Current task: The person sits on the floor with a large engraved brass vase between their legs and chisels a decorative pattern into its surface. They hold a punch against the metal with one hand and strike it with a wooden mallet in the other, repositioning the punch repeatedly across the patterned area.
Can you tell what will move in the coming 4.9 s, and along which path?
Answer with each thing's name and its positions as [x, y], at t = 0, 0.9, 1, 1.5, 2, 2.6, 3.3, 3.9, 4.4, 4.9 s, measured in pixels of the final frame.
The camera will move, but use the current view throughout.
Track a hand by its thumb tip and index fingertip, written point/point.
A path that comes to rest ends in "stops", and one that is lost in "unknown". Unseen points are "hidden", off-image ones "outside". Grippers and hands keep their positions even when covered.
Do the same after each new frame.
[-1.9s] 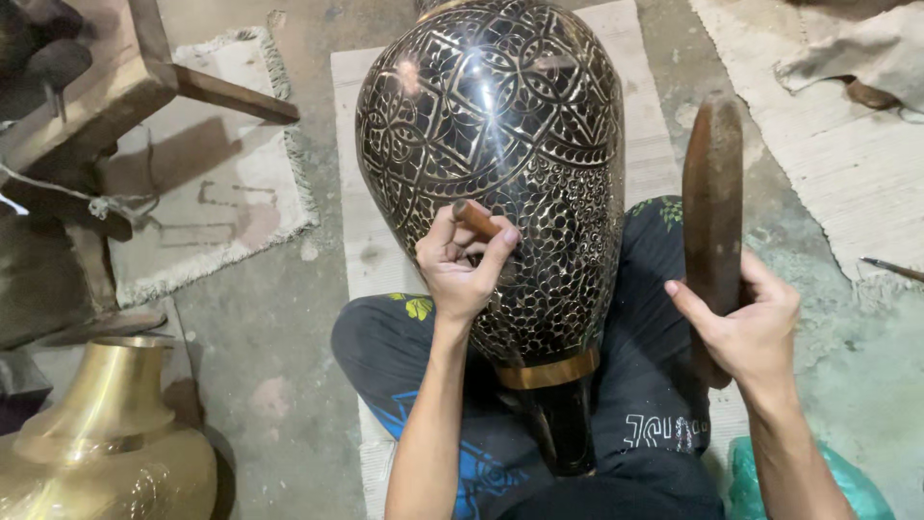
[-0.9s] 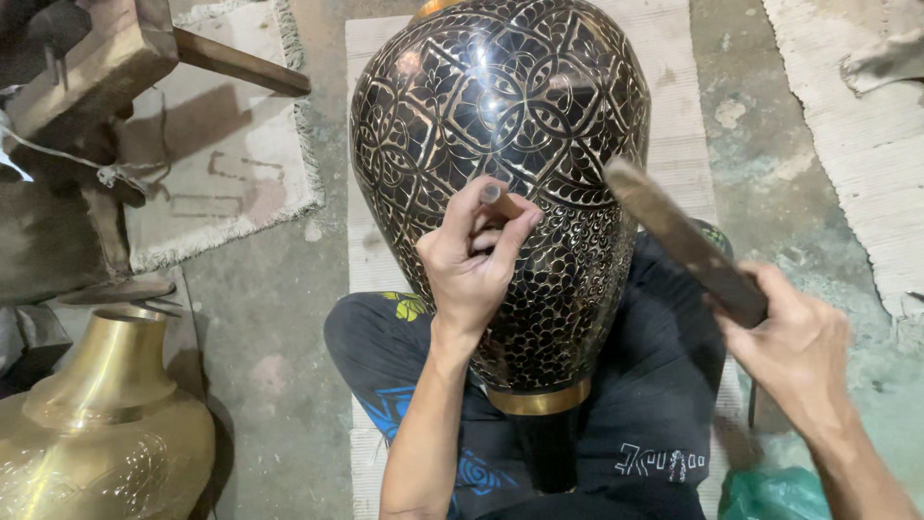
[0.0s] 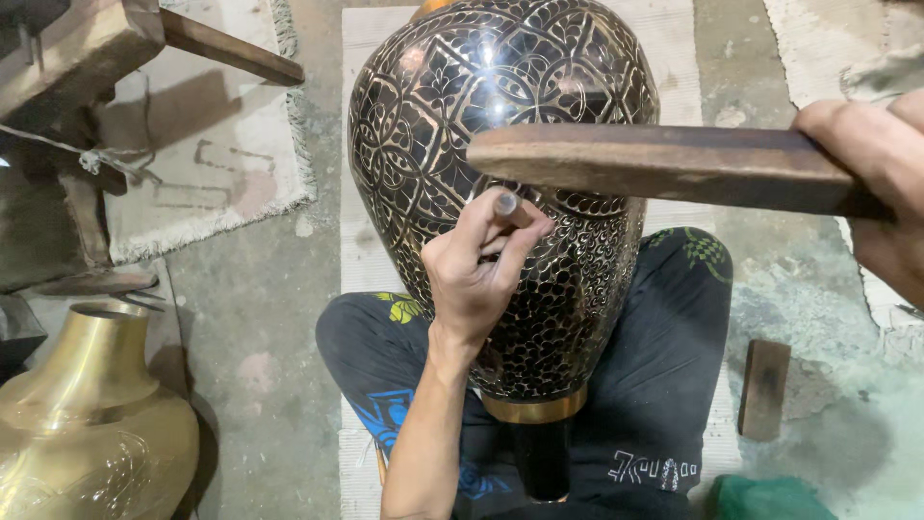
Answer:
orange-handled metal punch: [513, 212] [524, 218] [525, 213] [527, 207] [530, 201] [523, 190] [528, 187] [537, 186] [536, 196] [535, 183]
flat wooden mallet stick: [679, 168] [644, 176] [639, 162] [651, 153] [651, 111] [698, 127] [694, 152] [661, 129] [638, 154] [626, 115]
left hand: [541, 220]/[519, 187] [546, 220]/[525, 195] [545, 219]/[526, 203] [548, 218]/[527, 195] [548, 218]/[531, 186] [544, 216]/[527, 169] [551, 206]/[533, 163] [553, 211]/[540, 170] stops
right hand: [832, 190]/[795, 130] [785, 173]/[770, 124] [780, 177]/[763, 118] [766, 150]/[759, 97] [785, 151]/[766, 91] [842, 148]/[814, 99] [823, 180]/[798, 131] [804, 176]/[788, 124] [780, 165]/[755, 114] [768, 158]/[740, 94]

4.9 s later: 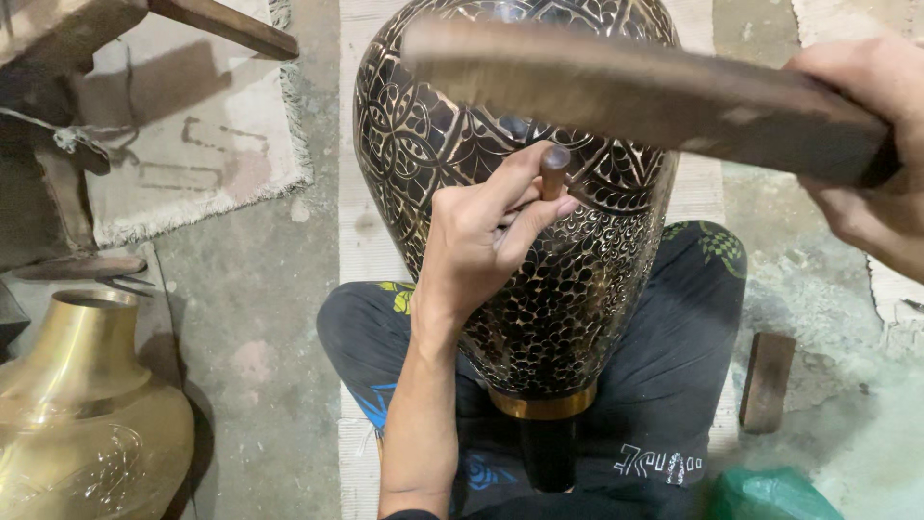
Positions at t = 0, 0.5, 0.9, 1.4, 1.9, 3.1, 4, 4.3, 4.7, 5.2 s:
orange-handled metal punch: [553, 173] [549, 176] [601, 192] [581, 194] [589, 195] [604, 199] [609, 182] [609, 185] [614, 190] [600, 215]
flat wooden mallet stick: [650, 101] [698, 131] [719, 208] [709, 206] [723, 182] [774, 161] [701, 192] [851, 184] [692, 204] [707, 197]
left hand: [566, 198]/[559, 158] [560, 205]/[552, 156] [595, 227]/[605, 169] [581, 226]/[593, 166] [588, 232]/[597, 178] [599, 233]/[617, 176] [602, 220]/[620, 158] [599, 222]/[620, 161] [599, 223]/[623, 170] [594, 246]/[616, 197]
right hand: [798, 151]/[777, 82] [839, 172]/[830, 121] [761, 279]/[785, 242] [780, 276]/[786, 235] [790, 267]/[801, 198] [768, 262]/[800, 206] [772, 275]/[780, 224] [773, 253]/[779, 273] [777, 296]/[770, 233] [761, 286]/[775, 219]

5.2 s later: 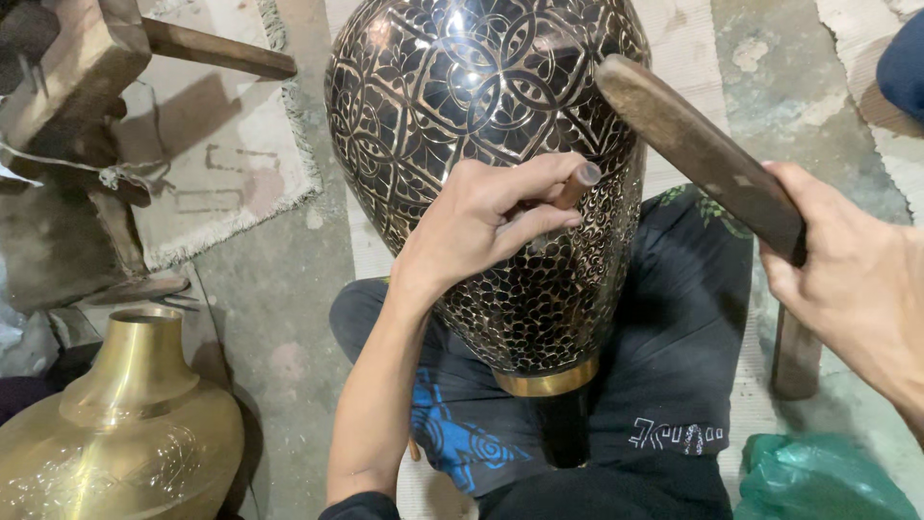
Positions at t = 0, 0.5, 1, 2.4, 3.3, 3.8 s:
orange-handled metal punch: [576, 188] [577, 187] [583, 182] [586, 180] [583, 172] [594, 173]
flat wooden mallet stick: [703, 156] [678, 167] [706, 130] [735, 104] [787, 112] [835, 108]
left hand: [575, 220]/[588, 168] [579, 214]/[587, 157] [580, 217]/[590, 159] [580, 214]/[598, 160] [573, 209]/[586, 155] [581, 212]/[601, 153]
right hand: [770, 244]/[777, 170] [805, 228]/[777, 160] [768, 216]/[791, 133] [757, 208]/[792, 113] [775, 200]/[824, 123] [752, 212]/[783, 160]

